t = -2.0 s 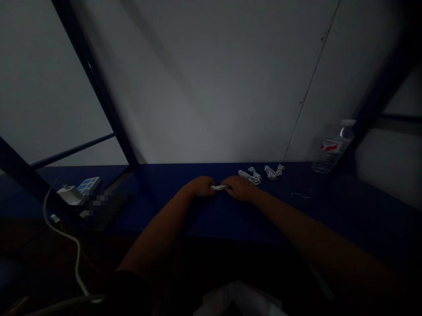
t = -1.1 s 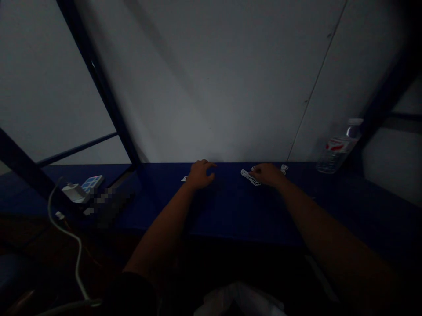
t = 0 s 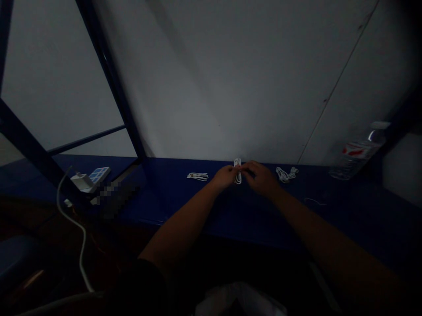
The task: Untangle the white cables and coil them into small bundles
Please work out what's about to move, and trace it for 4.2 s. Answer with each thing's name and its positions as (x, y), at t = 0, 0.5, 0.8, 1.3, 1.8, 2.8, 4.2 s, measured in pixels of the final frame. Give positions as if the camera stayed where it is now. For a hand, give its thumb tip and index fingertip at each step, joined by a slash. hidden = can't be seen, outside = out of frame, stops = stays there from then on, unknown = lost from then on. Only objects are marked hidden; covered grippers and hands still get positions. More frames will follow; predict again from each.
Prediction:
white cable: (237, 171) (237, 166) (237, 166) (237, 164) (239, 167) (235, 168) (229, 162)
left hand: (241, 164)/(241, 173) (239, 163)/(236, 168) (239, 163)/(238, 167) (241, 166)/(237, 166) (243, 167)/(241, 165) (240, 166)/(236, 167) (232, 159)/(229, 159)
right hand: (242, 172)/(238, 170) (252, 164)/(246, 168) (250, 172)/(246, 168) (248, 168)/(249, 169) (252, 167)/(252, 169) (246, 176)/(245, 176) (253, 169)/(254, 169)

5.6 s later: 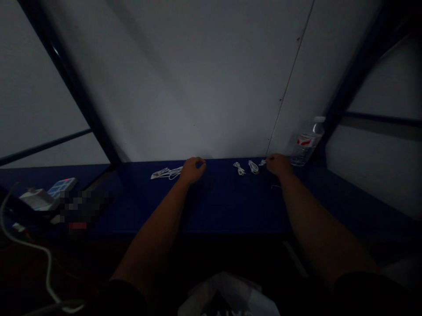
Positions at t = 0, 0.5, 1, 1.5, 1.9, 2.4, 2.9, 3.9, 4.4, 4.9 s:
white cable: (263, 162) (212, 169) (216, 171) (217, 173) (212, 166) (212, 171) (185, 174) (177, 175) stops
white cable: (253, 167) (253, 167) (253, 167) (253, 167) (253, 167) (253, 167) (253, 167) (251, 151) (199, 168) (181, 172)
left hand: (206, 165)/(206, 163) (219, 166)/(219, 169) (219, 169)/(221, 167) (221, 174)/(220, 166) (216, 165)/(215, 159) (213, 170)/(215, 164) (187, 171)/(182, 169) (219, 170)/(218, 169) (206, 176)/(199, 165) (208, 166)/(205, 165)
right hand: (268, 160)/(267, 161) (218, 171)/(217, 171) (221, 170)/(222, 170) (221, 171)/(222, 172) (223, 168)/(223, 168) (250, 164)/(250, 164) unknown

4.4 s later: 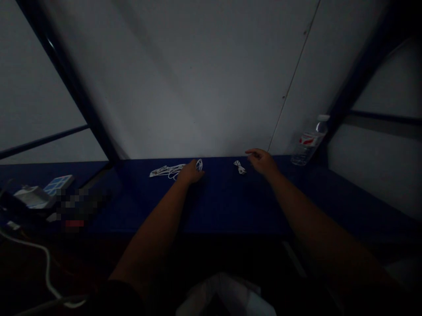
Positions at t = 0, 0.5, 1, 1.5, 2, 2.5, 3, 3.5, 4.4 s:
white cable: (199, 166) (181, 170) stops
white cable: (239, 167) (233, 167) (220, 167) (218, 170) (218, 172) (220, 175) (214, 164) (218, 167) (221, 175)
left hand: (206, 174)/(199, 162) (208, 164)/(205, 163) (222, 165)/(225, 164) (221, 169)/(222, 169) (222, 167)/(223, 173) (223, 174)/(222, 177) (217, 162)/(217, 164) (220, 164)/(221, 165) unknown
right hand: (247, 156)/(245, 153) (234, 160)/(234, 163) (229, 161)/(227, 162) (227, 167)/(224, 169) (225, 172)/(223, 170) (228, 178)/(225, 180) (227, 170)/(224, 171) (224, 173)/(223, 172) (229, 171)/(231, 172)

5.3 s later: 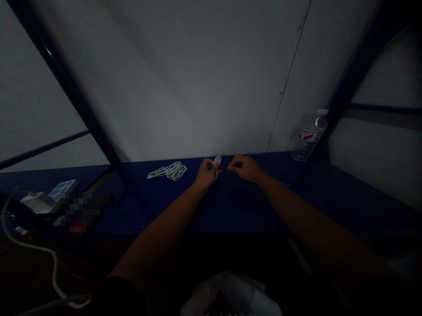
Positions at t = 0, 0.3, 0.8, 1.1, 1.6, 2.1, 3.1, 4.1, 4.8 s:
white cable: (217, 166) (216, 166) (209, 162) (201, 161) (193, 165) (190, 173) (212, 179) (217, 171) (220, 174)
left hand: (220, 162)/(214, 165) (220, 162)/(213, 163) (213, 161)/(205, 152) (204, 164)/(201, 157) (195, 170)/(192, 163) (187, 166)/(186, 171) (215, 179)/(214, 173) (215, 170)/(213, 170) (221, 177)/(216, 169)
right hand: (228, 168)/(229, 169) (226, 168)/(228, 169) (234, 165)/(235, 166) (264, 171)/(263, 172) (272, 178)/(268, 170) (267, 173)/(261, 169) (222, 183)/(218, 183) (220, 168)/(220, 168) (221, 167)/(219, 164)

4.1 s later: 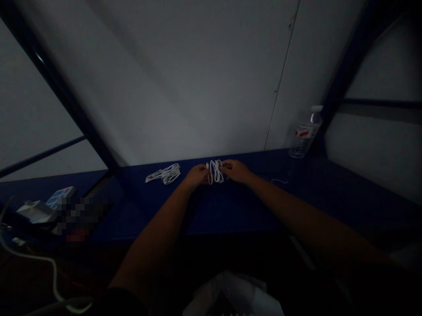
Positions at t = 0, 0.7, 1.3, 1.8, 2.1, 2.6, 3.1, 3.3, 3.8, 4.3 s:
white cable: (216, 172) (218, 175) (214, 178) (214, 174) (210, 172) (215, 170) (220, 169) (215, 173) (217, 175) (221, 179)
left hand: (213, 171)/(212, 171) (220, 178)/(214, 170) (211, 176)/(211, 170) (200, 165)/(199, 161) (193, 157)/(194, 160) unknown
right hand: (219, 168)/(218, 169) (219, 168)/(217, 164) (221, 183)/(219, 183) (220, 178)/(224, 182) (219, 176)/(221, 177) unknown

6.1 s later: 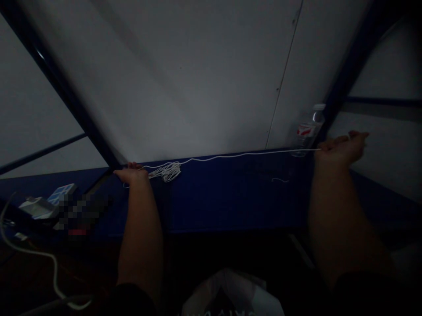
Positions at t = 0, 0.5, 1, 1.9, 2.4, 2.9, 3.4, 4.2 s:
white cable: (224, 156) (221, 173) (218, 191) (218, 179) (218, 180) (221, 192) (223, 197) (220, 193)

